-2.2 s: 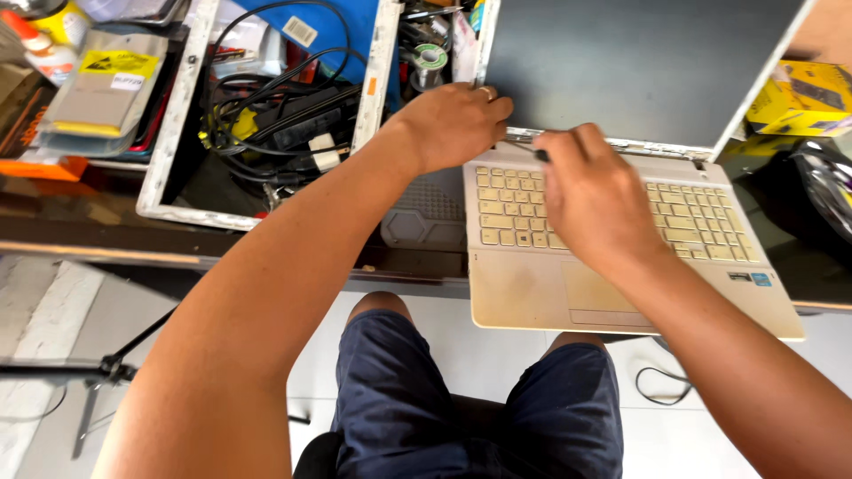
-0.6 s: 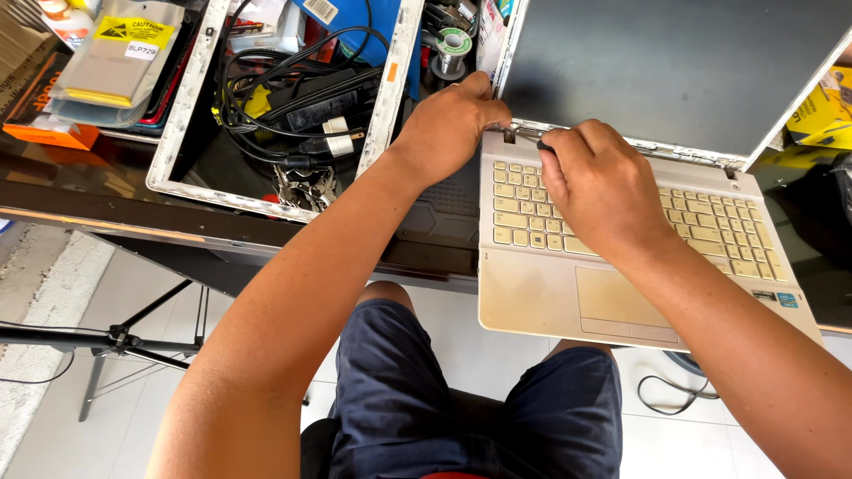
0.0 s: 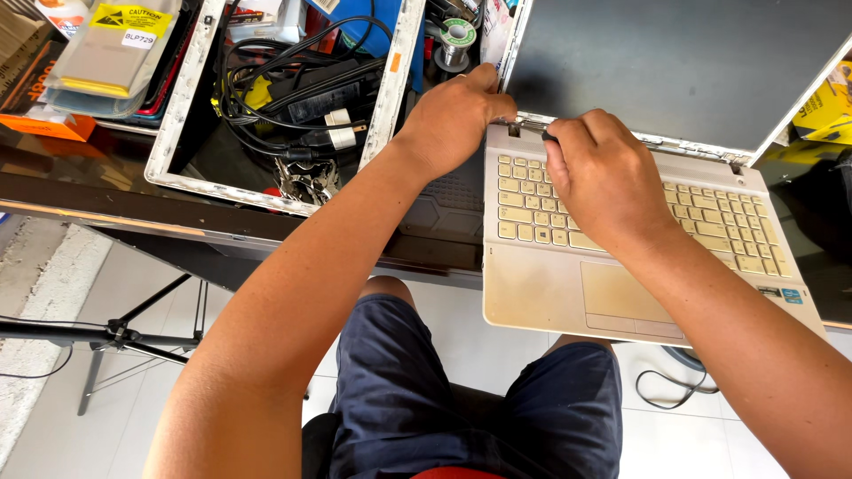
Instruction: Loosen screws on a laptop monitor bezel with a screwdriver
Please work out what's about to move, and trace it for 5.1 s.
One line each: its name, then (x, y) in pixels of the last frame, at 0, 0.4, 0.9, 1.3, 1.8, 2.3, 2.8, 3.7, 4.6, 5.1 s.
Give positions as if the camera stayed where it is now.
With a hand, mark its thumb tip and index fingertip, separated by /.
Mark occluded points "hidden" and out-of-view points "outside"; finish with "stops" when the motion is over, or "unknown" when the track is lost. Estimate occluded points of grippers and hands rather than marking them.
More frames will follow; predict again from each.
black-handled screwdriver: (547, 136) (524, 130) (553, 135) (580, 141) (612, 148) (605, 164) (582, 155) (547, 137) (549, 132) (548, 140)
left hand: (482, 119)/(509, 122) (498, 111)/(490, 127) (501, 116)/(498, 130) (502, 122)/(505, 129) (496, 117)/(507, 122) (481, 103)/(500, 103) (413, 212)/(429, 210) (500, 114)/(509, 86) (481, 110)/(501, 104) (483, 117)/(499, 106)
right hand: (561, 147)/(557, 141) (537, 172)/(528, 153) (526, 160)/(521, 144) (540, 152)/(536, 144) (623, 157)/(610, 141) (620, 172)/(609, 160) (598, 162)/(590, 154) (552, 143)/(561, 138) (558, 140)/(568, 147) (557, 142)/(562, 146)

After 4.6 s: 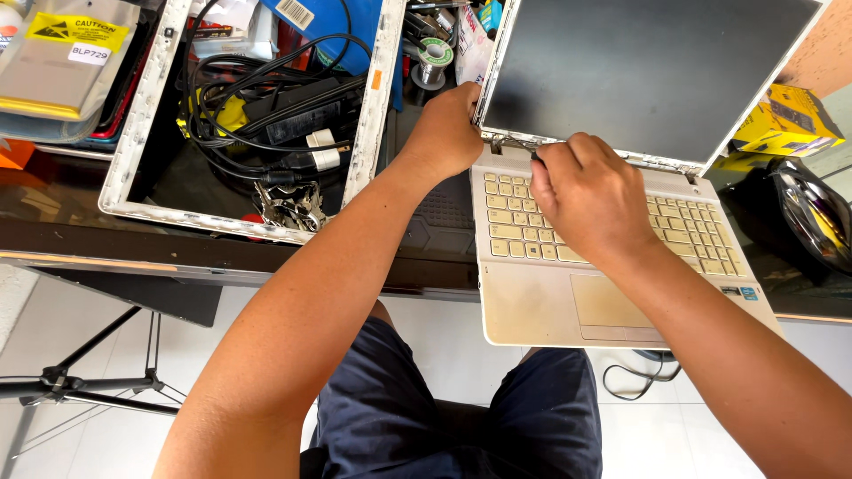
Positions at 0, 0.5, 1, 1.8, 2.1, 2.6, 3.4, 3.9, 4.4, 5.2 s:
black-handled screwdriver: (534, 153) (533, 161) (524, 160) (517, 151) (529, 159) (520, 151) (511, 144) (528, 154) (545, 131) (517, 133)
left hand: (462, 130)/(481, 124) (463, 136)/(480, 126) (461, 139)/(477, 126) (466, 141)/(480, 127) (466, 141)/(481, 125) (476, 137)/(489, 110) (480, 132)/(482, 102) (481, 133)/(487, 118) (477, 121)/(482, 111) (480, 120)/(484, 110)
right hand: (543, 161)/(553, 167) (542, 162)/(546, 166) (520, 168)/(557, 192) (520, 159)/(548, 163) (520, 173)/(536, 147) (530, 164)/(533, 148) (527, 171)/(524, 149) (539, 164)/(543, 163) (547, 154)/(541, 137) (514, 141)/(514, 141)

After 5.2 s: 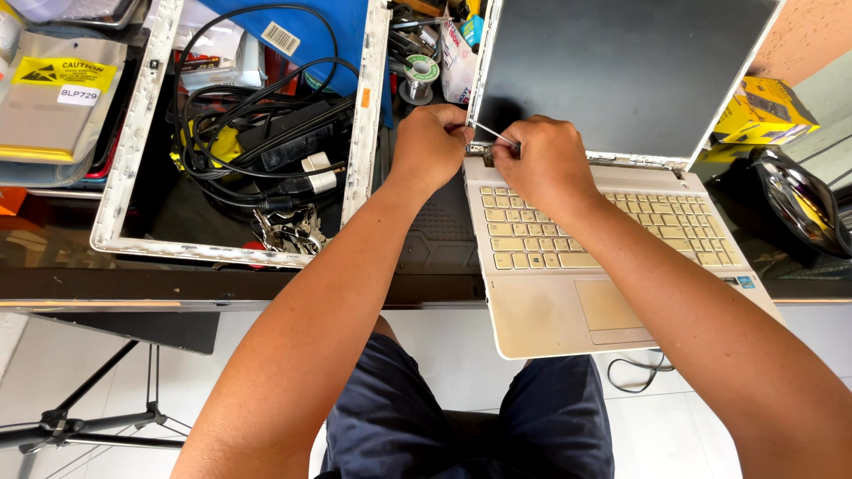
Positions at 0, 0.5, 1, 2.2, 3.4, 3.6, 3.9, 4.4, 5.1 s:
black-handled screwdriver: (506, 141) (503, 136) (506, 134) (512, 127) (511, 129) (508, 126) (502, 126) (502, 134) (746, 233)
left hand: (469, 132)/(471, 121) (469, 130)/(473, 122) (469, 131)/(474, 122) (471, 127)/(474, 121) (467, 126)/(471, 114) (467, 127)/(471, 116) (473, 129)/(475, 118) (465, 132)/(466, 121) (440, 131)/(431, 131)
right hand: (503, 150)/(503, 149) (503, 153)/(503, 156) (502, 155)/(500, 157) (504, 152)/(501, 161) (501, 152)/(496, 150) (499, 147)/(494, 147) (498, 149)/(498, 148) (504, 144)/(502, 143) (744, 234)/(736, 230)

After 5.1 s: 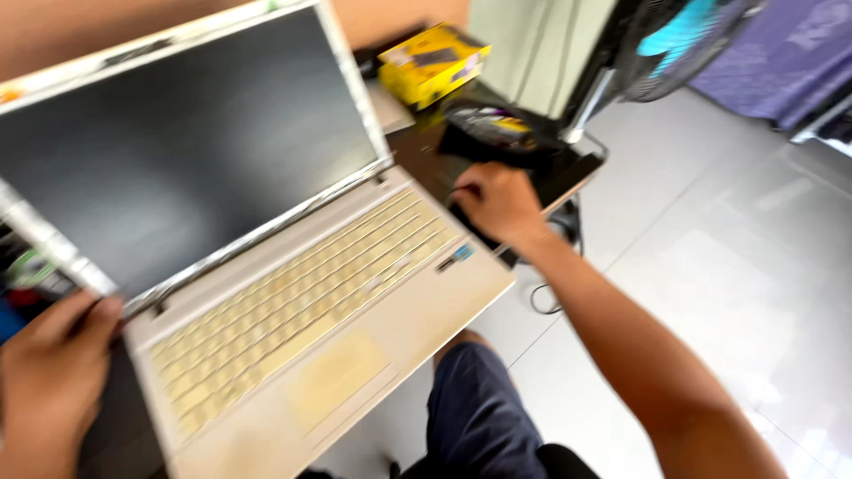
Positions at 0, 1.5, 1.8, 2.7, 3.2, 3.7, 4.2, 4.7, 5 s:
black-handled screwdriver: (466, 190) (479, 202) stops
metal tweezers: hidden (525, 121) (452, 133) (192, 273) (173, 283) (173, 280) (172, 281) (127, 435) (121, 441)
left hand: (113, 302)/(113, 302) (121, 303)/(117, 301) (131, 290)/(136, 288) (134, 285)/(130, 269) (137, 287)/(131, 272) (139, 288)/(131, 274) (139, 287)/(130, 276) (129, 285)/(106, 300) (125, 287)/(127, 262)
right hand: (462, 194)/(457, 193) (538, 134)/(540, 139) (458, 165)/(443, 128) (206, 272)/(211, 264) (189, 265)/(166, 276) (188, 263)/(170, 275) (184, 261)/(167, 276) (135, 410)/(122, 424) (128, 427)/(112, 438)

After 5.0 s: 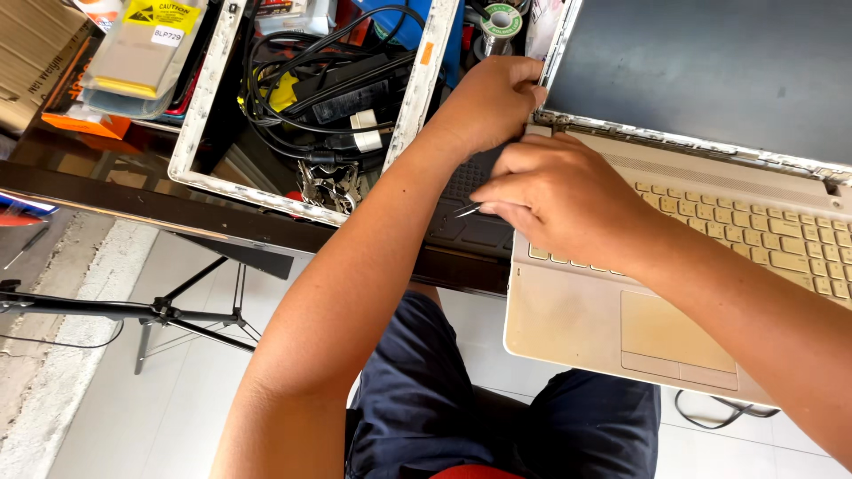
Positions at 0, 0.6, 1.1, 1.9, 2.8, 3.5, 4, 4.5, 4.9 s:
metal tweezers: (471, 209) outside outside outside hidden hidden hidden hidden hidden
left hand: (542, 91)/(546, 71) (526, 81)/(530, 101) (453, 82)/(453, 71) (511, 57)/(512, 68) outside outside outside outside outside
right hand: (491, 206)/(474, 203) outside outside outside outside outside outside outside outside

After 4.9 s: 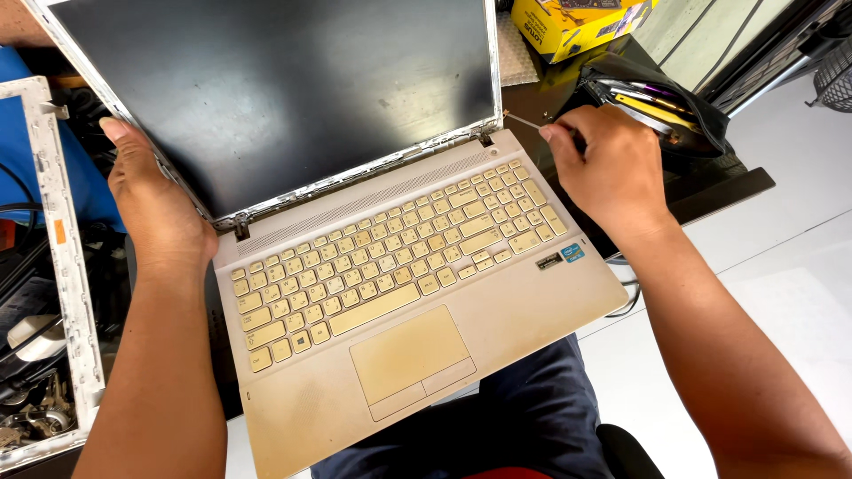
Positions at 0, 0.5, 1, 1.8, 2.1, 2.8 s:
black-handled screwdriver: (543, 129) (542, 135) (525, 130) (525, 126) (520, 127) (525, 114)
left hand: (104, 120)/(162, 93) (105, 121)/(162, 91) (105, 122)/(166, 93) (103, 122)/(166, 114) (101, 122)/(165, 141) (112, 124)/(159, 151)
right hand: (548, 130)/(558, 135) (538, 133)/(541, 130) (536, 126)/(558, 145) (552, 133)/(536, 125) (534, 132)/(552, 141) (535, 115)/(556, 122)

